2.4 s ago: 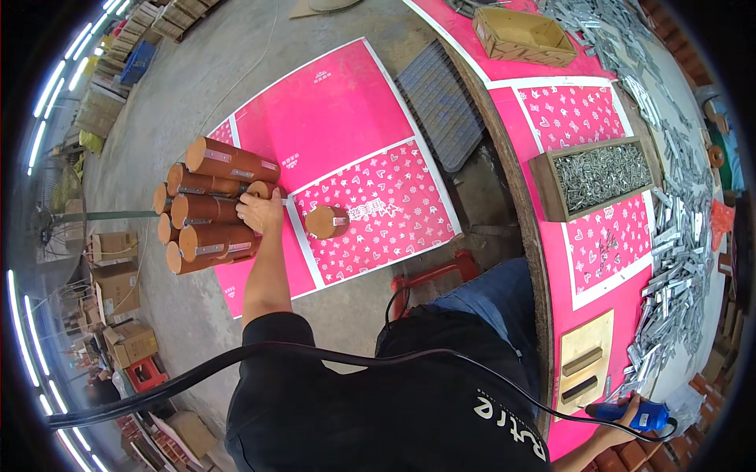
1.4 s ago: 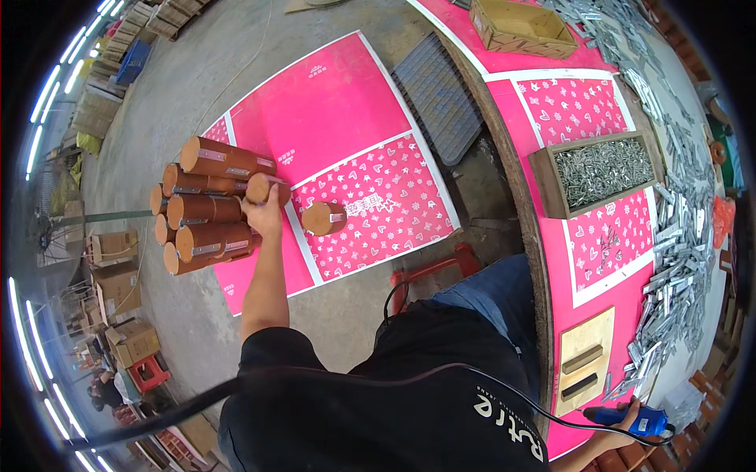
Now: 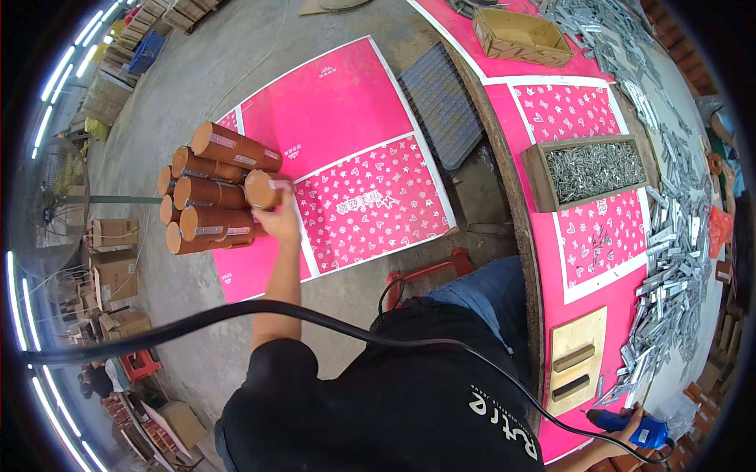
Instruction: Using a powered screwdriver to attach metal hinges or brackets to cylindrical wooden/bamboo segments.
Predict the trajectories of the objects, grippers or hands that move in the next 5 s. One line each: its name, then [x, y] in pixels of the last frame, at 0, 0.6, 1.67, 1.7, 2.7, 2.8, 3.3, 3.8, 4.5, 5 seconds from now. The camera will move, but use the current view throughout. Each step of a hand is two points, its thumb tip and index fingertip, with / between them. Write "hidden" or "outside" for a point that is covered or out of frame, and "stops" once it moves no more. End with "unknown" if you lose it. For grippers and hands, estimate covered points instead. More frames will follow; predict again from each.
blue electric screwdriver: [633, 427] [624, 437] [571, 459] [571, 459] outside outside outside outside outside outside
brown wooden cylinder segment: [268, 189] [248, 186] hidden hidden hidden hidden hidden hidden hidden hidden
brown wooden cylinder segment: hidden hidden [626, 460] [626, 459] hidden hidden [627, 416] [582, 364] [592, 382] [582, 389]
left hand: [288, 187]/[263, 194] [325, 190]/[318, 187] [629, 452]/[642, 445] [627, 453]/[642, 445] unknown
right hand: [642, 409]/[642, 404] [629, 418]/[634, 420] [583, 446]/[587, 456] [583, 447]/[587, 457] [580, 455]/[580, 463] [580, 458]/[580, 467] [584, 459]/[584, 466] [590, 471]/[589, 471] [593, 470]/outside [593, 471]/outside

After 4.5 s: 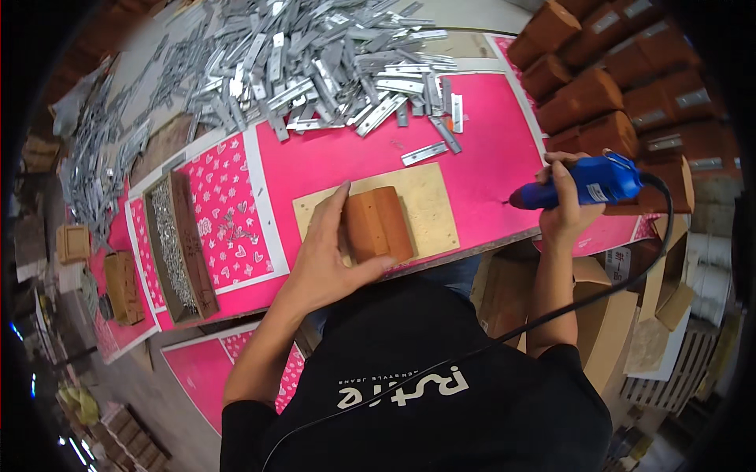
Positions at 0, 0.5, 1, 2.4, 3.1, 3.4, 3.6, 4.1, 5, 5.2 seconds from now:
blue electric screwdriver: [581, 185] [565, 201] [542, 182] [535, 161] [535, 171] [525, 168] [526, 163] [522, 152] [450, 147] [448, 160]
brown wooden cylinder segment: [378, 227] [383, 248] [374, 231] [374, 231] [374, 231] [374, 231] [374, 231] [374, 231] [376, 239] [377, 238]
flat metal bracket: hidden hidden hidden [317, 186] [373, 224] [373, 224] [373, 224] [373, 224] [365, 235] [365, 233]
small metal screw: hidden hidden hidden hidden hidden hidden hidden [356, 227] [360, 214] [364, 211]
left hand: [381, 252]/[346, 192] [374, 287]/[361, 221] [305, 226]/[276, 184] [303, 154]/[302, 156] [351, 210]/[341, 183] [267, 200]/[257, 192] [268, 192]/[261, 191] [356, 229]/[345, 227] [369, 216]/[358, 216] [377, 220]/[367, 206]
right hand: [559, 165]/[571, 155] [545, 195]/[558, 169] [512, 171]/[530, 153] [491, 151]/[502, 139] [497, 157]/[512, 142] [484, 157]/[502, 141] [487, 151]/[504, 136] [610, 122]/[575, 62] [447, 146]/[409, 75] [394, 166]/[392, 103]

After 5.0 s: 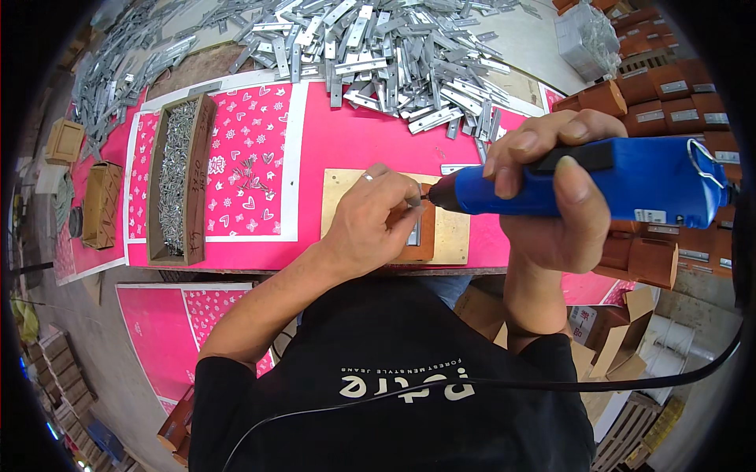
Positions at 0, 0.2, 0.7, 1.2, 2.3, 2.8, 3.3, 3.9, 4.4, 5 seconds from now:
blue electric screwdriver: [585, 183] [571, 189] [562, 186] [542, 210] [585, 242] [582, 246] [566, 206] [544, 197] [580, 216] [586, 181]
brown wooden cylinder segment: [417, 229] [418, 229] [417, 228] [411, 225] [401, 224] [401, 224] [401, 224] [401, 224] [408, 215] [402, 219]
flat metal bracket: [413, 222] [413, 219] [412, 219] [410, 214] [394, 220] [394, 220] [394, 220] [394, 220] [391, 201] [396, 210]
small metal screw: [416, 199] [418, 198] [415, 198] hidden [399, 194] [399, 194] [399, 194] [399, 194] hidden hidden
left hand: [414, 205]/[409, 201] [419, 211]/[418, 195] [417, 212]/[419, 189] [424, 213]/[419, 180] [269, 194]/[268, 172] [260, 190]/[258, 185] [376, 222]/[376, 214] [376, 225]/[372, 221] [397, 225]/[390, 221] [394, 240]/[388, 185]
right hand: [584, 182]/[576, 119] [530, 174]/[540, 125] [511, 171]/[530, 126] [444, 195]/[489, 149] [604, 283]/[625, 220] [595, 275]/[614, 220] [622, 222]/[620, 156] [606, 209]/[588, 134] [502, 257]/[513, 129] [575, 171]/[575, 130]

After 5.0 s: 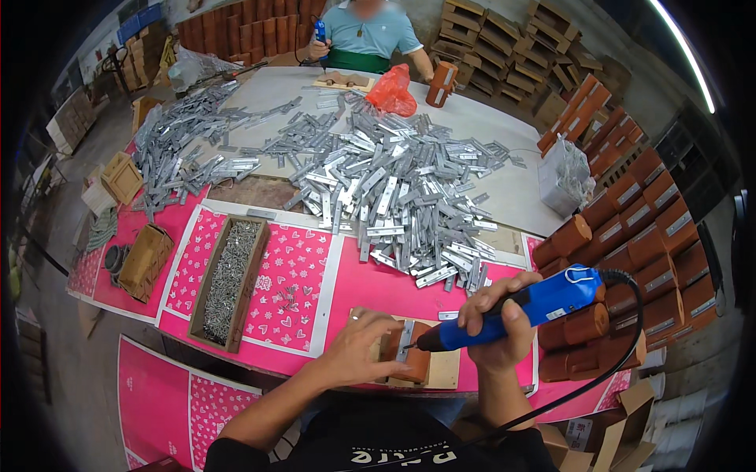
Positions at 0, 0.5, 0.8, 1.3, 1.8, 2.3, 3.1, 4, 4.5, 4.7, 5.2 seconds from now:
blue electric screwdriver: [520, 310] [547, 329] [534, 327] [513, 308] [525, 318] [522, 324] [524, 340] [517, 335] [532, 324] [439, 287] [427, 306]
brown wooden cylinder segment: [408, 352] [412, 353] [415, 353] [414, 354] [411, 354] [411, 354] [411, 354] [411, 354] [424, 370] hidden hidden
flat metal bracket: [405, 342] [413, 348] [421, 346] [419, 348] [417, 348] [417, 348] [417, 348] [417, 348] hidden hidden hidden
left hand: [400, 367]/[399, 327] [404, 383]/[405, 319] [409, 380]/[413, 320] [413, 383]/[412, 325] [342, 334]/[339, 311] [338, 335]/[342, 327] [407, 366]/[408, 361] [417, 368]/[425, 352] [409, 366]/[416, 352] [388, 356]/[385, 334] [395, 349]/[392, 334]
right hand: [509, 307]/[514, 282] [573, 318]/[568, 288] [559, 316]/[553, 288] [529, 295]/[528, 271] [541, 308]/[541, 284] [536, 315]/[537, 290] [550, 335]/[546, 304] [519, 334]/[517, 300] [450, 331]/[453, 312] [416, 321]/[439, 296] [410, 340]/[431, 320]

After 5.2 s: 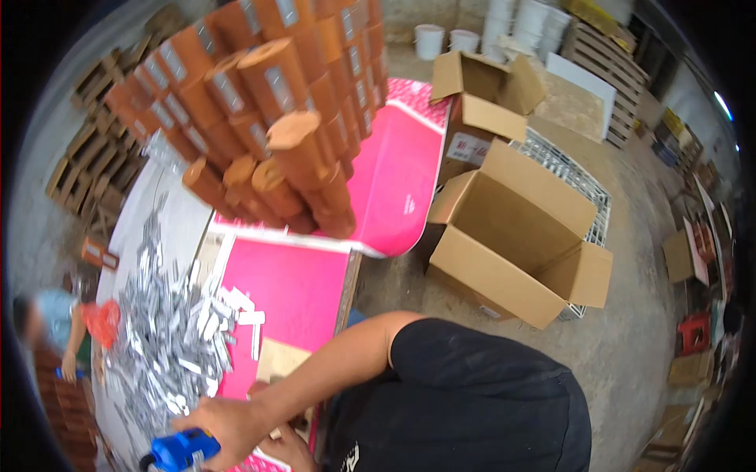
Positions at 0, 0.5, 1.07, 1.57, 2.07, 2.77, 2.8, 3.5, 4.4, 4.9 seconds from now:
blue electric screwdriver: [185, 450] [212, 440] [192, 428] [202, 444] [199, 447] [247, 318] [250, 317] [262, 324] [257, 333] [251, 336]
flat metal bracket: [260, 338] [260, 338] [260, 338] [260, 338] [260, 338] [260, 338] [260, 338] hidden [236, 387] [245, 395]
left hand: [275, 412]/[263, 410] [282, 411]/[257, 407] [298, 402]/[263, 403] [306, 398]/[270, 402] [307, 396]/[267, 398] [300, 412]/[242, 393] [301, 411]/[244, 392] [259, 335]/[253, 331] [228, 375]/[228, 376] [241, 383]/[238, 380]
right hand: [212, 462]/[198, 443] [230, 466]/[197, 445] [206, 445]/[185, 416] [216, 460]/[197, 428] [217, 468]/[198, 433] [240, 322]/[229, 304] [242, 322]/[232, 304] [250, 349]/[244, 335] [247, 354]/[240, 331] [240, 357]/[239, 338]

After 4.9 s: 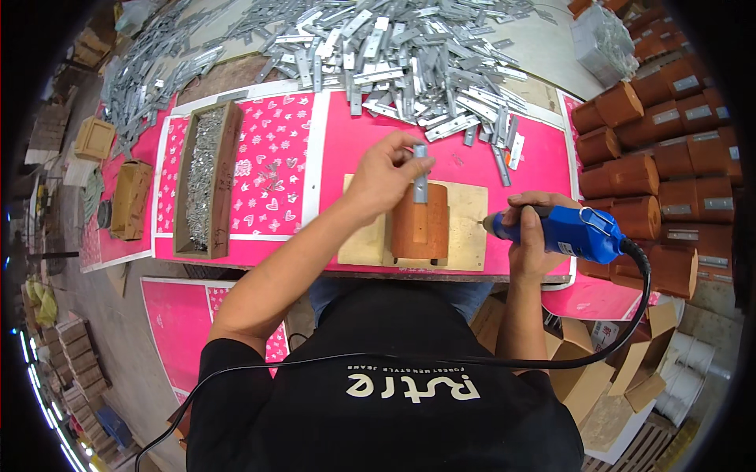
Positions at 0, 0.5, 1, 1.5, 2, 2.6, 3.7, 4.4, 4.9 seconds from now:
blue electric screwdriver: [560, 230] [563, 231] [573, 223] [579, 201] [550, 175] [503, 136] [521, 185] [569, 229] [571, 218]
flat metal bracket: [421, 173] [424, 216] [424, 216] [424, 216] [424, 216] [427, 218] [421, 218] stops
small metal screw: hidden hidden hidden [412, 217] [405, 219] [422, 198] stops
left hand: [430, 163]/[423, 152] [296, 163]/[286, 151] [286, 170]/[279, 169] [405, 218]/[407, 211] [413, 221]/[408, 217] [438, 218]/[426, 196] [401, 198]/[386, 163] [287, 165]/[280, 160] [281, 170]/[280, 163]
right hand: [527, 206]/[541, 197] [545, 207]/[549, 196] [561, 200]/[565, 193] [644, 189]/[627, 148] [600, 150]/[571, 105] [432, 138]/[454, 86] [527, 224]/[527, 131] [564, 243]/[576, 183] [573, 228]/[570, 172]

